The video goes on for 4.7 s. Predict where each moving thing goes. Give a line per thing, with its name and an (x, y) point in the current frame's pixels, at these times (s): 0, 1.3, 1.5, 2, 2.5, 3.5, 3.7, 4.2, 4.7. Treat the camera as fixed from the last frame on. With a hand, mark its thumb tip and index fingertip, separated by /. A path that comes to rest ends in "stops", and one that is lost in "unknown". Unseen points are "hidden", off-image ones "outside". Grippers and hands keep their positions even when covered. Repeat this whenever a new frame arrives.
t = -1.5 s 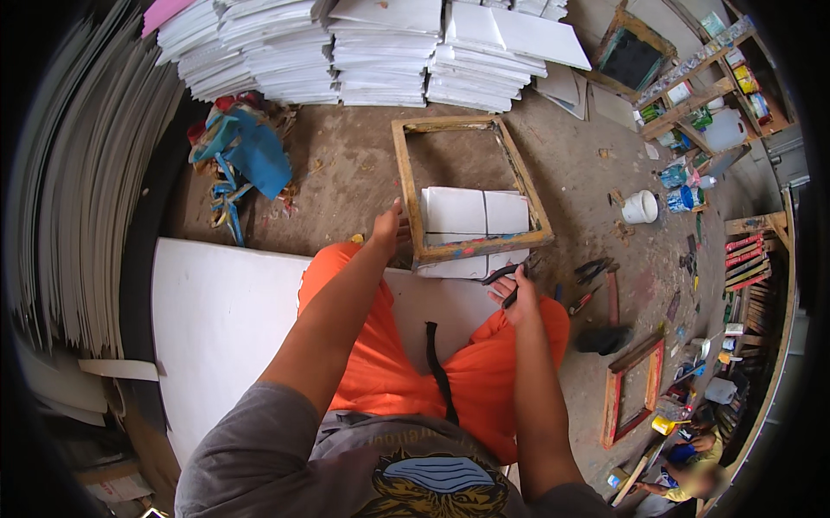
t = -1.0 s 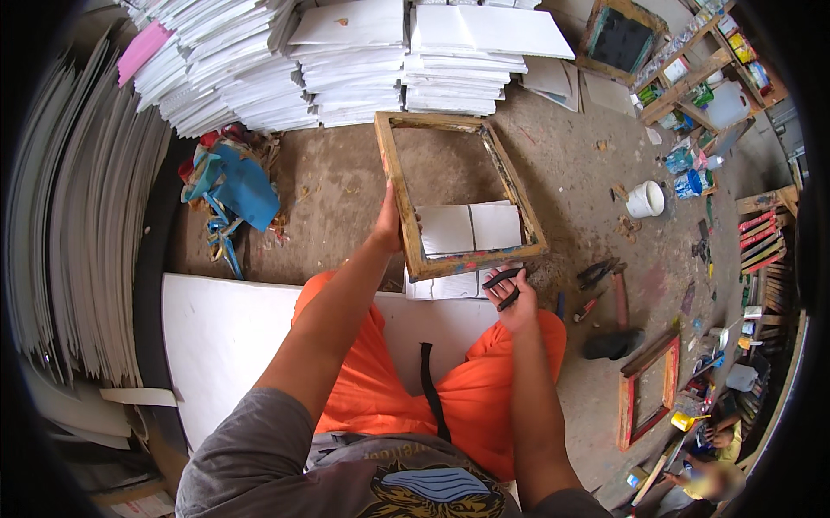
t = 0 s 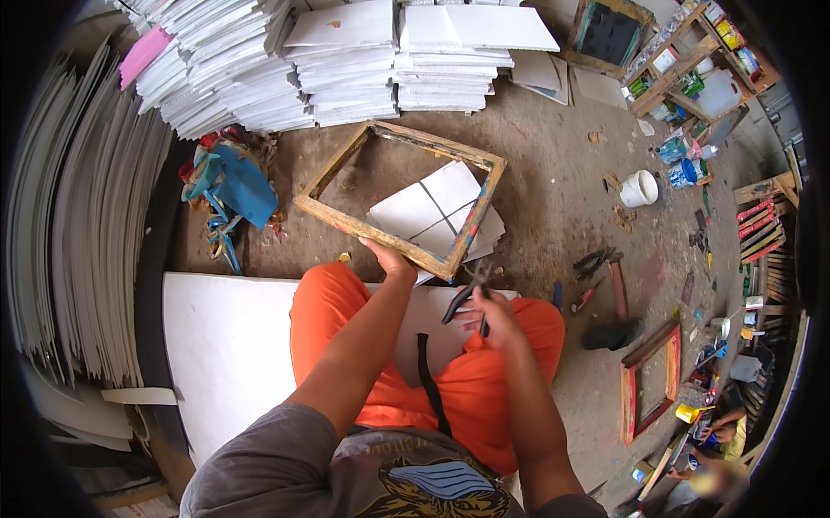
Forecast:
black-handled pliers: (471, 297) (483, 290) (484, 287) (477, 284) (472, 301) (506, 265) (463, 296) (459, 289) (465, 274)
left hand: (359, 236)/(382, 225) (412, 245)/(397, 251) (423, 256)/(401, 249) (444, 274)/(441, 249) stops
right hand: (477, 285)/(462, 291) (471, 297)/(476, 299) (477, 302)/(482, 298) (485, 298)/(492, 292) (462, 308)/(466, 308) (511, 249)/(490, 259) (469, 286)/(454, 294) (458, 271)/(447, 279) (451, 275)/(459, 280)

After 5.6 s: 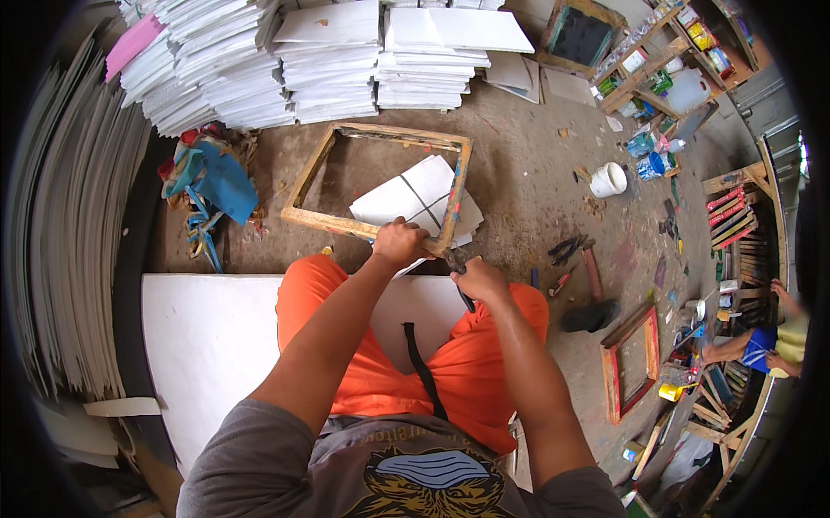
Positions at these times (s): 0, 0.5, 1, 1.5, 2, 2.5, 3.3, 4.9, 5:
black-handled pliers: (460, 275) (475, 256) (481, 266) (459, 274) (462, 270) (441, 283) (442, 269) (487, 220) (488, 220)
left hand: (431, 258)/(421, 239) (433, 259)/(426, 238) (430, 260)/(425, 239) (430, 257)/(422, 238) (432, 259)/(425, 238) (428, 258)/(424, 238) (427, 258)/(423, 237) (369, 241)/(342, 225) (369, 241)/(342, 225)
right hand: (453, 274)/(469, 277) (459, 262)/(483, 260) (467, 267)/(471, 266) (451, 276)/(462, 286) (453, 267)/(464, 280) (448, 269)/(429, 276) (428, 267)/(429, 270) (490, 206)/(477, 216) (493, 205)/(478, 215)

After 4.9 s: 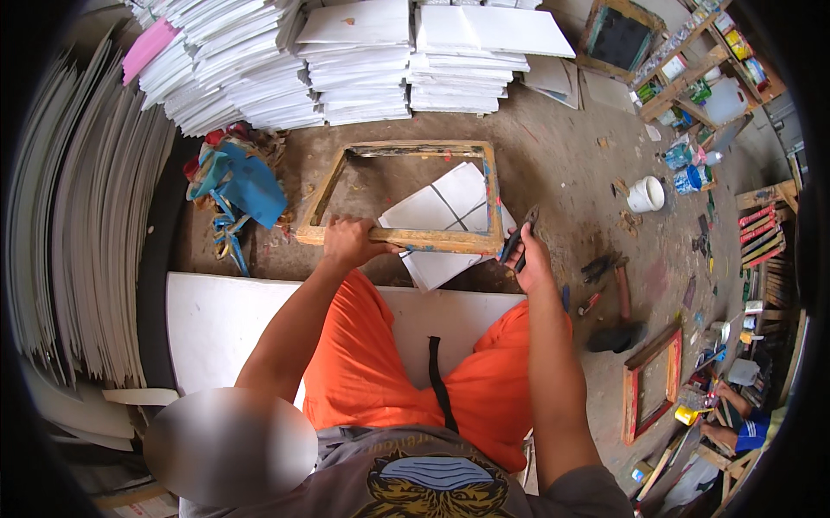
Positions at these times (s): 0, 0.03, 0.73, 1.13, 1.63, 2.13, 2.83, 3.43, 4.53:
black-handled pliers: (521, 237) (523, 237) (492, 271) (493, 264) (500, 252) (500, 248) (488, 253) (488, 250) (501, 261)
left hand: (399, 254)/(372, 235) (399, 254)/(372, 235) (418, 250)/(383, 239) (410, 251)/(383, 229) (429, 246)/(416, 231) (428, 246)/(416, 232) (427, 247)/(415, 233) (433, 248)/(421, 227) (435, 249)/(421, 231)
right hand: (526, 222)/(511, 231) (529, 222)/(513, 231) (493, 265)/(483, 271) (489, 255)/(488, 267) (494, 249)/(501, 264) (491, 246)/(501, 256) (491, 236)/(477, 250) (478, 245)/(477, 254) (503, 247)/(485, 254)

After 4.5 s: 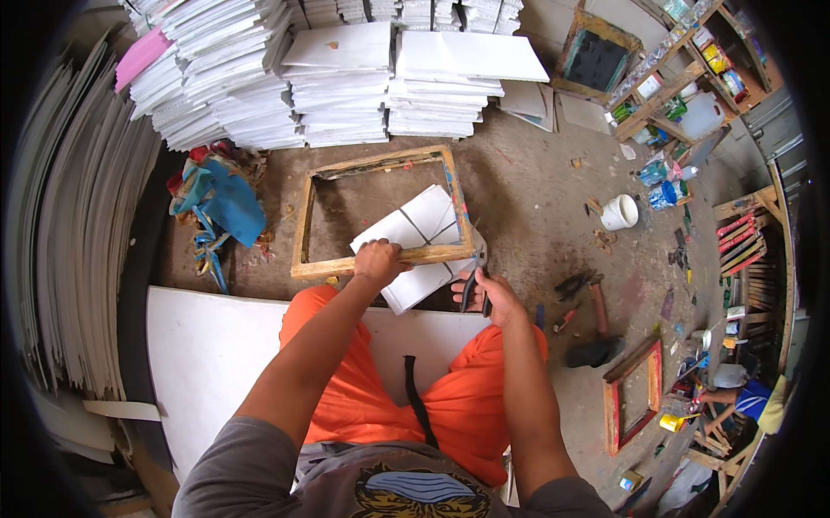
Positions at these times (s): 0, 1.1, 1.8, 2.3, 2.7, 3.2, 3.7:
left hand: (411, 269)/(397, 252) (434, 265)/(417, 256) stops
right hand: (477, 267)/(459, 274) (454, 262)/(453, 277) (466, 260)/(446, 276) (457, 272)/(464, 285) (469, 285)/(465, 295) (459, 283)/(468, 293) (474, 280)/(484, 275)

